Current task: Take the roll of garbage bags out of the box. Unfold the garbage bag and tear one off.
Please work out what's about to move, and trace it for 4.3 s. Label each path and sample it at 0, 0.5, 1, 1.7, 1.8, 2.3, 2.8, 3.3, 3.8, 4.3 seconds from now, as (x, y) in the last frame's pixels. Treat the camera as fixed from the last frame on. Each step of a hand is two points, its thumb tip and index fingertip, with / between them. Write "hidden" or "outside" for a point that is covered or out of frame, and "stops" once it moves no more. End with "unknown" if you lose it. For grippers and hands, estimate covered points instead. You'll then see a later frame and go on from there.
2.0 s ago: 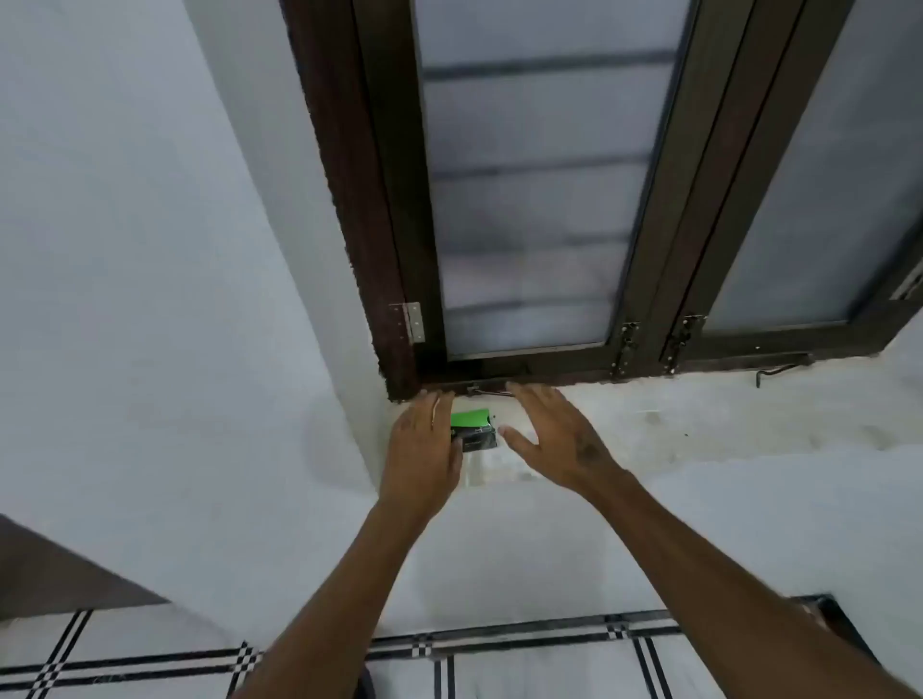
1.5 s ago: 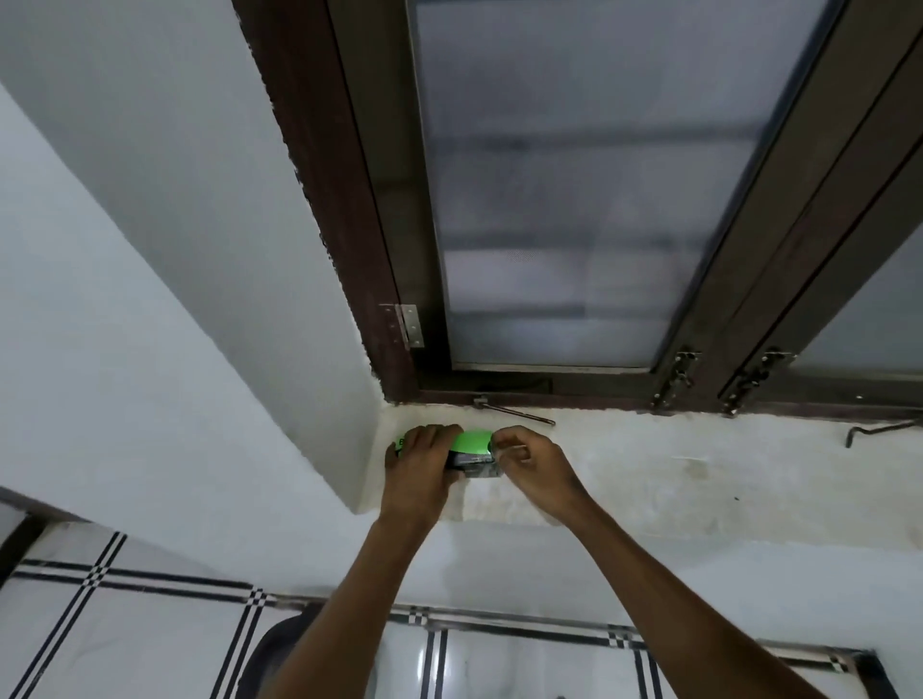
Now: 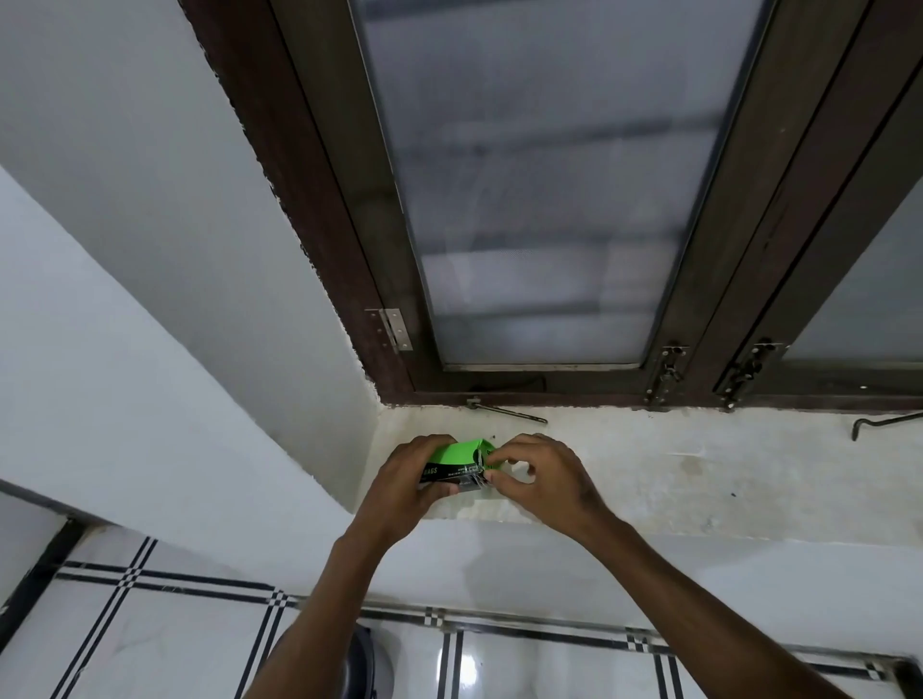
green and black garbage bag box: (446, 466) (451, 463) (463, 454) (477, 443) (484, 443) (494, 454) (435, 447) (422, 452) stops
roll of black garbage bags: hidden hidden hidden hidden hidden (553, 464) (546, 485) (549, 469) (562, 457) (565, 455)
black garbage bag: hidden hidden hidden hidden hidden hidden (589, 459) (571, 456) (617, 467) (651, 477)
left hand: (458, 487)/(456, 444) (462, 485)/(454, 441) (471, 483)/(464, 437) (478, 471)/(481, 421) (485, 468)/(491, 419) (497, 483)/(499, 436) (435, 471)/(428, 422) (557, 470)/(543, 453) (597, 481)/(558, 426) (585, 468)/(543, 419)
right hand: (489, 472)/(487, 457) (509, 469)/(507, 471) (516, 450)/(516, 452) (527, 454)/(520, 443) (529, 460)/(524, 452) (577, 457)/(575, 464) (633, 445)/(633, 450) (589, 431)/(590, 419) (659, 460)/(637, 459) (702, 455)/(677, 431)

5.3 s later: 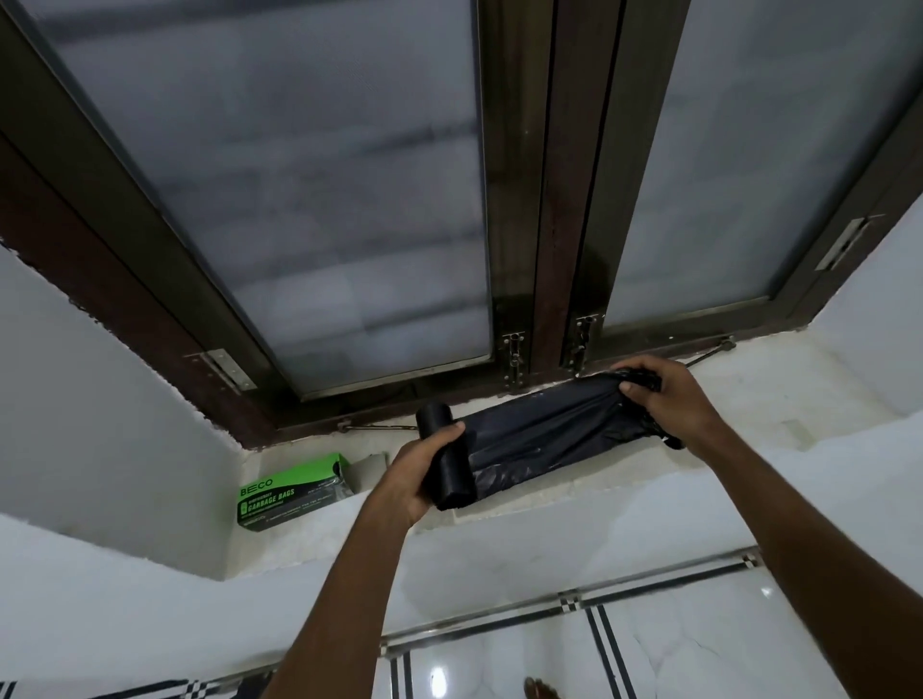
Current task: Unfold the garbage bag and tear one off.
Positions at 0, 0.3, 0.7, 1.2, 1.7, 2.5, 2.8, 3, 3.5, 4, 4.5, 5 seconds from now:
roll of black garbage bags: (446, 455) (447, 457) (479, 454) (457, 468) (461, 466) (465, 468) (469, 467) (468, 466) (468, 464) (469, 463) (468, 464) (450, 441)
black garbage bag: (560, 429) (572, 428) (636, 419) (611, 436) (625, 416) (644, 437) (645, 438) (643, 441) (642, 444) (642, 442) (640, 445) (654, 443)
left hand: (471, 430)/(463, 439) (475, 438)/(464, 442) (503, 438)/(503, 438) (471, 424)/(482, 443) (487, 436)/(487, 452) (488, 439)/(484, 437) (491, 440)/(487, 435) (490, 439)/(485, 433) (488, 437)/(484, 428) (491, 437)/(487, 429) (492, 441)/(484, 431) (466, 409)/(461, 411)
right hand: (623, 389)/(612, 372) (660, 385)/(653, 372) (509, 422)/(505, 404) (559, 417)/(572, 420) (600, 399)/(612, 396) (497, 436)/(507, 442) (502, 431)/(516, 440) (500, 429)/(513, 439) (500, 423)/(508, 435) (504, 422)/(507, 431) (501, 420)/(501, 430) (527, 400)/(528, 406)

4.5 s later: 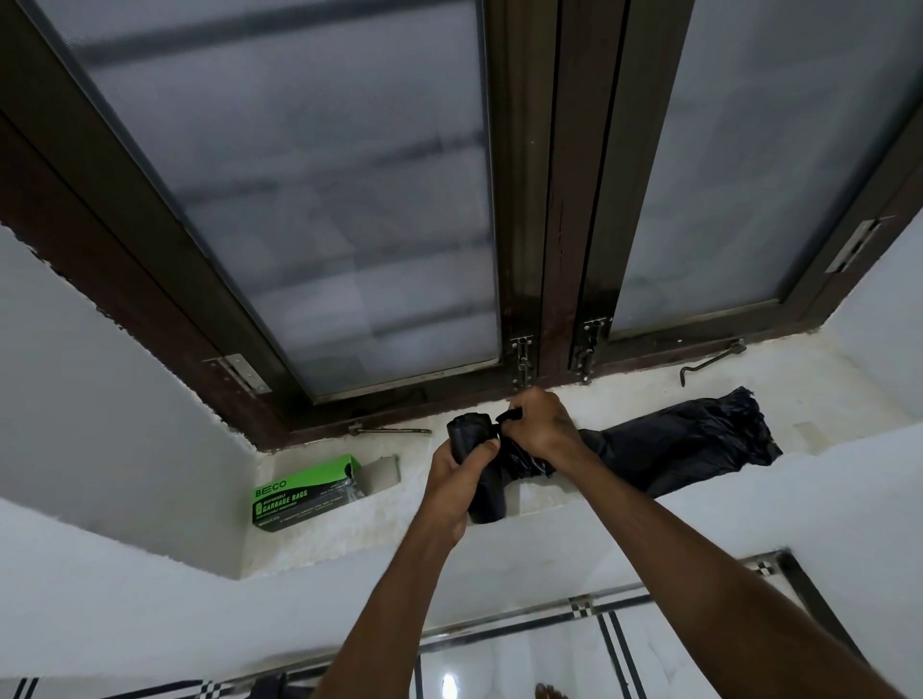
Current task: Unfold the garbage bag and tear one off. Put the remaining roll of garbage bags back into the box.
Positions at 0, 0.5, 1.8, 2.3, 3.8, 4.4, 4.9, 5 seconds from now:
roll of black garbage bags: (477, 467) (460, 443) (431, 438) (455, 438) (444, 442) (396, 459) (402, 463) (403, 464)
black garbage bag: (649, 448) (663, 446) (693, 443) (593, 484) (635, 447) stops
left hand: (501, 444)/(494, 434) (475, 412)/(470, 414) (439, 405)/(426, 419) (458, 401)/(446, 416) (441, 399)/(453, 413) (347, 461)/(334, 432) (331, 514)/(317, 473) (334, 513)/(320, 471)
right hand: (510, 424)/(510, 433) (536, 403)/(537, 410) (533, 455)/(541, 471) (534, 398)/(551, 411) (480, 447)/(497, 405) (411, 471)/(404, 436) (414, 477)/(405, 443) (419, 479)/(408, 445)

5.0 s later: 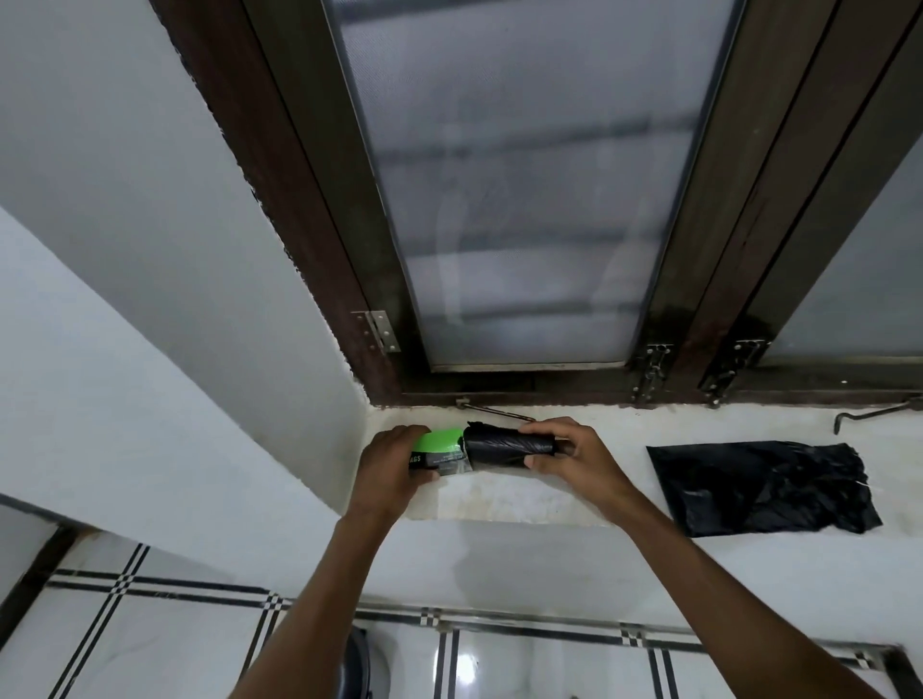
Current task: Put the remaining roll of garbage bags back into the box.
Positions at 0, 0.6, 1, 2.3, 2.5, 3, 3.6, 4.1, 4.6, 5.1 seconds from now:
green and black garbage bag box: (424, 451) (430, 451) (445, 460) (452, 455) (453, 456) (447, 453) (452, 458) (454, 462) (448, 450) (436, 441)
roll of black garbage bags: (511, 447) (524, 458) (533, 456) hidden hidden hidden hidden hidden hidden hidden
left hand: (435, 477)/(427, 435) (442, 478)/(438, 432) (458, 487)/(459, 443) (464, 472)/(456, 432) (462, 475)/(457, 436) (459, 469)/(452, 431) (462, 480)/(455, 435) (465, 488)/(460, 442) (446, 460)/(451, 416) (578, 487)/(576, 438)
right hand: (524, 465)/(519, 429) (548, 470)/(537, 438) (553, 464)/(541, 435) (537, 448)/(542, 436) (532, 450)/(530, 441) (537, 429)/(527, 435) (500, 447)/(494, 438) (497, 460)/(495, 461) (502, 458)/(488, 433) (705, 446)/(681, 426)

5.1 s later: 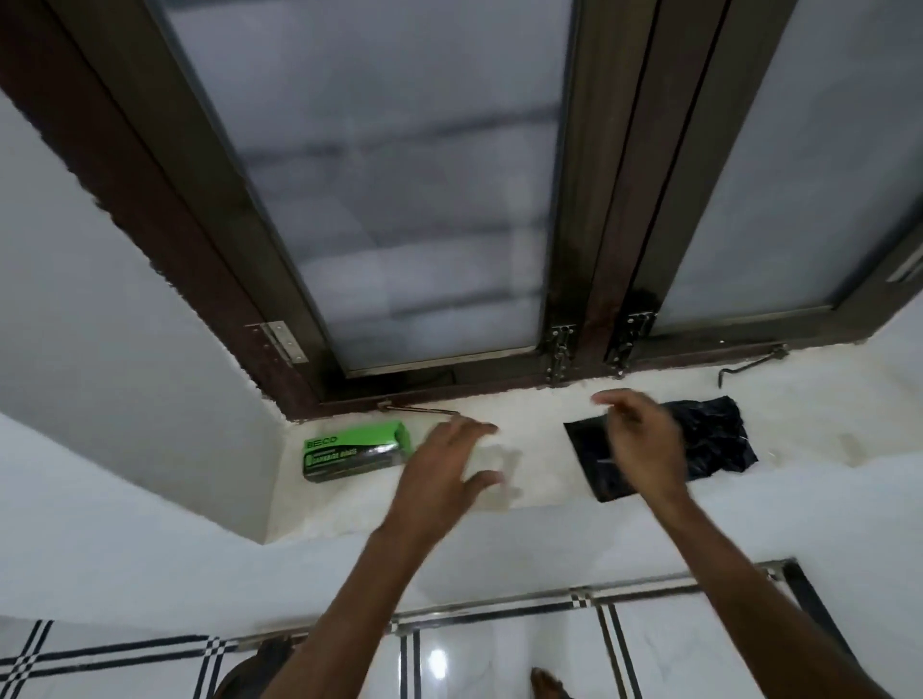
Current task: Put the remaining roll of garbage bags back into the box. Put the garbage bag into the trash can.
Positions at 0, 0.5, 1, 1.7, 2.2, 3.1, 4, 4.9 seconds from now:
black garbage bag: (671, 445) (657, 451) (564, 586) outside outside outside outside outside
left hand: (503, 474)/(496, 427) (613, 488)/(616, 472) (561, 603)/(560, 575) outside outside outside outside outside
right hand: (614, 418)/(591, 402) (724, 459)/(740, 452) (577, 625)/(601, 621) outside outside outside outside outside

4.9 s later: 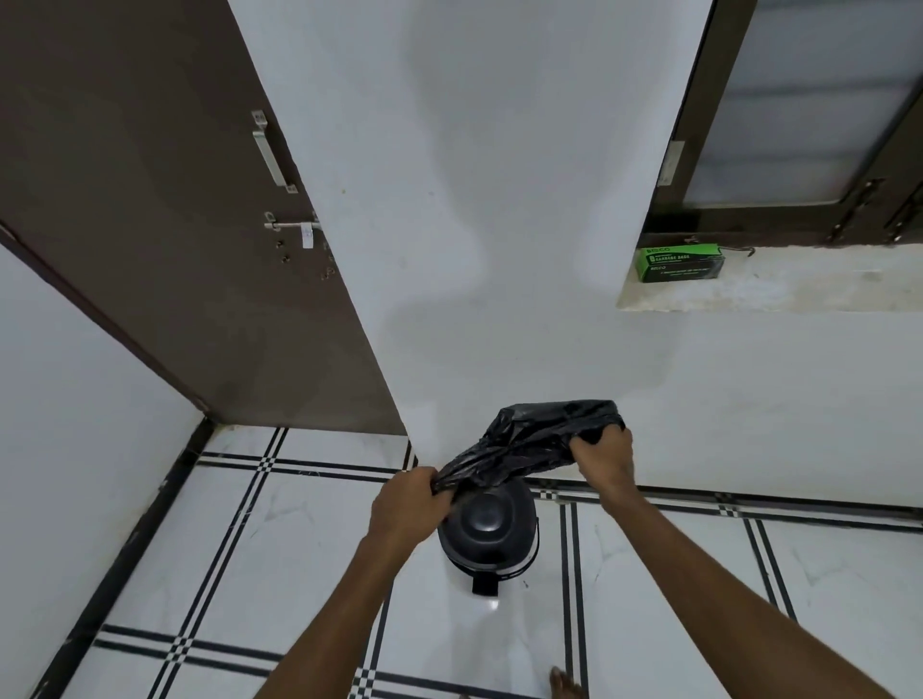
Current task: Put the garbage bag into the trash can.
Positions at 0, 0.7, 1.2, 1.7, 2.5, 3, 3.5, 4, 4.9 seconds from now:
black garbage bag: (526, 441) (479, 571) (479, 584) (450, 537) (426, 525) (436, 488) (444, 490) (471, 499) (477, 510)
left hand: (453, 485)/(441, 503) (398, 531)/(425, 510) (389, 609)/(385, 618) (357, 539)/(364, 515) (322, 526)/(342, 486) (314, 495)/(336, 483) (355, 482)/(363, 491) (395, 497)/(403, 479) (427, 504)/(424, 511)
right hand: (572, 440)/(580, 441) (558, 540)/(546, 531) (581, 599)/(570, 591) (551, 518)/(541, 511) (531, 527)/(513, 508) (528, 497)/(534, 489) (544, 520)/(542, 494) (530, 521)/(529, 492) (526, 540)/(527, 510)

